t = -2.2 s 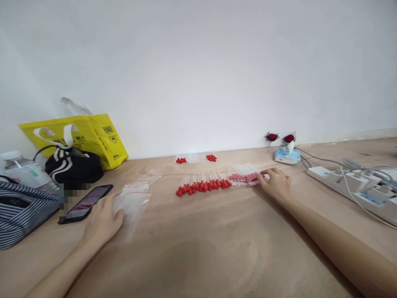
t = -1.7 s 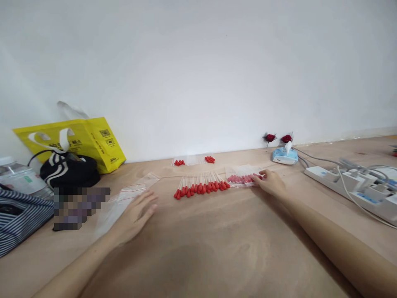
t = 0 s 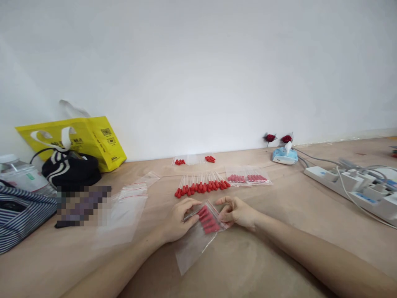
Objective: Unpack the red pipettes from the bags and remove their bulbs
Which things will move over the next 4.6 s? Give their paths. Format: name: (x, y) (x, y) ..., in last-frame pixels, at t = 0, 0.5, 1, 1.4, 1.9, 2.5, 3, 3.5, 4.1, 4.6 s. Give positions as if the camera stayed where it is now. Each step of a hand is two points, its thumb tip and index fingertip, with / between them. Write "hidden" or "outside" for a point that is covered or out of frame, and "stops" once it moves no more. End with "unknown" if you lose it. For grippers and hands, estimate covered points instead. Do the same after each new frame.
clear zip bag: (198, 237) (195, 240) (194, 240) (194, 241) (192, 241) (192, 242) (189, 233) (200, 229) stops
red-bulb pipette: hidden hidden hidden hidden hidden hidden hidden hidden (204, 217) (220, 203)
left hand: (197, 216)/(202, 207) (211, 211)/(214, 215) (210, 210)/(213, 215) (210, 211)/(211, 216) (207, 209)/(208, 216) (210, 213)/(206, 222) (200, 203)/(207, 207) (197, 239)/(201, 214) (199, 234)/(203, 211) (197, 233)/(201, 211)
right hand: (219, 220)/(218, 206) (213, 222)/(222, 207) (218, 220)/(222, 208) (221, 219)/(221, 208) (217, 221)/(212, 222) (218, 216)/(220, 223) (218, 219)/(221, 223) (216, 213)/(211, 217) (212, 222)/(209, 216) (221, 205)/(222, 202)

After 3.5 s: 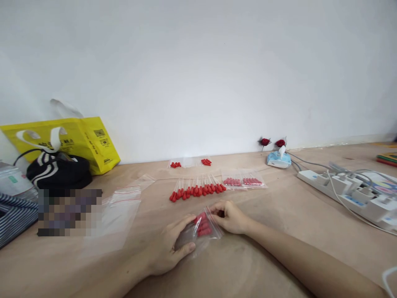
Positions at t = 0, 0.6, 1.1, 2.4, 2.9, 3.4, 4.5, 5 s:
red-bulb pipette: hidden (200, 222) (215, 207) (228, 186) (228, 186) (228, 186) hidden hidden
bunch of red-bulb pipettes: hidden hidden (203, 228) (198, 226) (200, 226) (207, 225) (232, 189) (223, 180)
left hand: (192, 245)/(196, 218) (194, 240)/(199, 215) (193, 239)/(197, 215) (190, 230)/(196, 216) (192, 231)/(199, 217) (192, 232)/(199, 216) (188, 233)/(192, 215) (204, 257)/(217, 237)
right hand: (212, 217)/(207, 222) (207, 227)/(204, 221) (216, 209)/(218, 206) (212, 219)/(211, 221) (209, 242)/(205, 230) (211, 236)/(207, 227) (235, 188)/(235, 185) (225, 182)/(222, 179)

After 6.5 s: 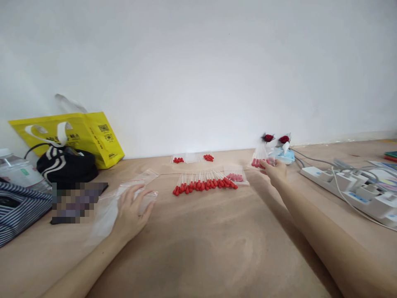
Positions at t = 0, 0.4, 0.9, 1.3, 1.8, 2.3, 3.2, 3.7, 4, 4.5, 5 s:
clear zip bag: (263, 157) (204, 219) (195, 221) (197, 221) (196, 222) (193, 228) (199, 223) (201, 221) (201, 221) (201, 222) (203, 224)
bunch of red-bulb pipettes: hidden (212, 228) (200, 223) (201, 222) (201, 223) (201, 225) (202, 221) (205, 219) (206, 217) (207, 219) (219, 217)
left hand: (153, 201)/(152, 193) (183, 203)/(188, 196) (200, 224)/(204, 205) (201, 224)/(205, 206) (202, 224)/(205, 205) (207, 210)/(213, 213) (197, 240)/(199, 206) (198, 231)/(204, 206) (198, 231)/(204, 206) (198, 233)/(205, 208) (197, 234)/(204, 210)
right hand: (257, 159)/(260, 159) (216, 223)/(208, 210) (217, 211)/(219, 211) (223, 212)/(218, 213) (219, 217)/(211, 217) (218, 213)/(215, 217) (216, 210)/(220, 220) (217, 233)/(213, 217) (213, 232)/(213, 216) (213, 233)/(213, 216) (226, 233)/(220, 212)

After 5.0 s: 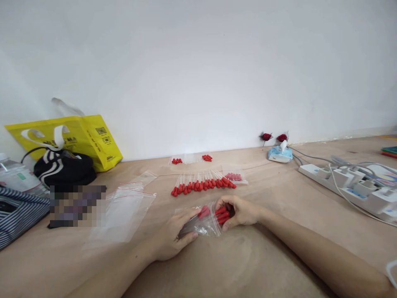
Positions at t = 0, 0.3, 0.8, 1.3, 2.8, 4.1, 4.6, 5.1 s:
clear zip bag: (200, 224) (200, 222) (199, 221) (199, 222) (202, 222) (196, 211) (187, 218) (191, 214)
bunch of red-bulb pipettes: (218, 217) (223, 207) (233, 193) (210, 174) hidden hidden hidden hidden
small bunch of red-bulb pipettes: (201, 214) (200, 215) (200, 214) (200, 215) (206, 219) (233, 184) (194, 207) (182, 184)
left hand: (196, 235)/(202, 211) (195, 234)/(202, 210) (194, 234)/(201, 210) (194, 234)/(201, 212) (200, 226)/(206, 210) (193, 222)/(195, 203) (193, 193)/(193, 196) (189, 180)/(184, 178)
right hand: (225, 233)/(219, 212) (229, 217)/(226, 207) (236, 190)/(236, 188) (210, 176)/(206, 176) (211, 228)/(211, 215) (237, 179)/(238, 182) (207, 221)/(197, 214) (220, 211)/(213, 205)

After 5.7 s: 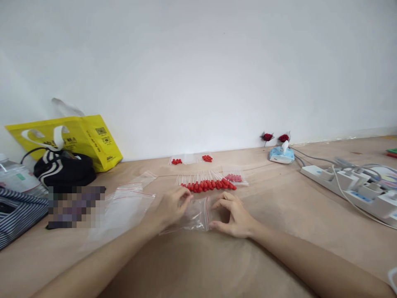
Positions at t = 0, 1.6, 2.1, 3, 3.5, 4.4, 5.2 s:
clear zip bag: (189, 217) (107, 223) (93, 234) stops
clear zip bag: (234, 177) hidden (234, 175) (249, 160) (200, 229) (198, 231) (195, 237)
left hand: (191, 194)/(191, 196) (125, 201)/(122, 200) (182, 206)/(176, 189) (181, 205)/(175, 189) (194, 227)/(200, 213) (208, 224)/(216, 210) (208, 211)/(214, 218)

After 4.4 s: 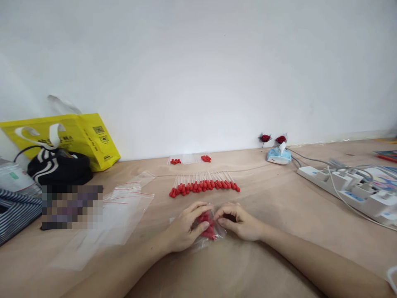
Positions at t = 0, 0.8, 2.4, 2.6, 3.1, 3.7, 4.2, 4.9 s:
clear zip bag: (198, 230) (195, 237) (195, 238) (194, 237) (194, 234) (197, 229) (199, 223) (199, 220)
left hand: (208, 224)/(216, 210) (208, 211)/(214, 218) (213, 218)/(207, 227) (208, 213)/(209, 223) (213, 217)/(211, 222) (207, 217)/(213, 209) (192, 227)/(201, 210) (193, 221)/(199, 208)
right hand: (218, 223)/(215, 224) (219, 226)/(215, 224) (210, 223)/(205, 215) (217, 220)/(214, 223) (221, 221)/(223, 228) (224, 221)/(226, 224) (216, 218)/(215, 219) (213, 235)/(208, 213)

